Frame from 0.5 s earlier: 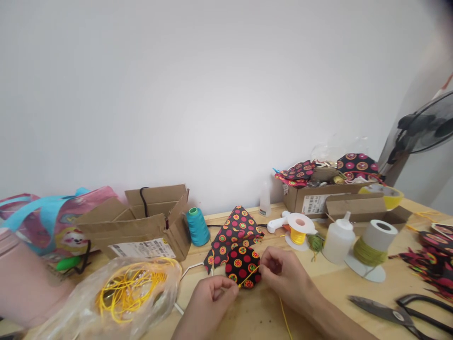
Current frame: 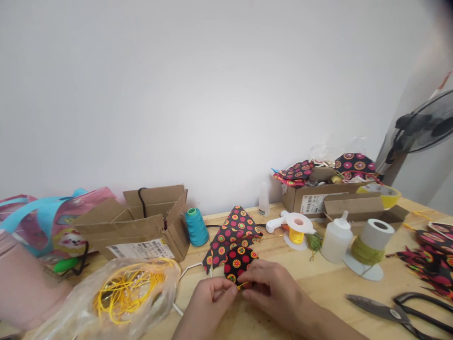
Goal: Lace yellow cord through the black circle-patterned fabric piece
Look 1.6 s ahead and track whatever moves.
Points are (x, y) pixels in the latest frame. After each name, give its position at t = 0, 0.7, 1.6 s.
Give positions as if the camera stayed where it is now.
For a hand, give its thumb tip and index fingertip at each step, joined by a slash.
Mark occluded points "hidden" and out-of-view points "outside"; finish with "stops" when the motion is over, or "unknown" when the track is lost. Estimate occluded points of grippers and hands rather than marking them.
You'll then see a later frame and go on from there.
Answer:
left hand: (243, 287)/(242, 296) (245, 290)/(247, 302) (244, 293)/(249, 310)
right hand: (248, 289)/(237, 284) (249, 278)/(246, 287) (249, 276)/(248, 286)

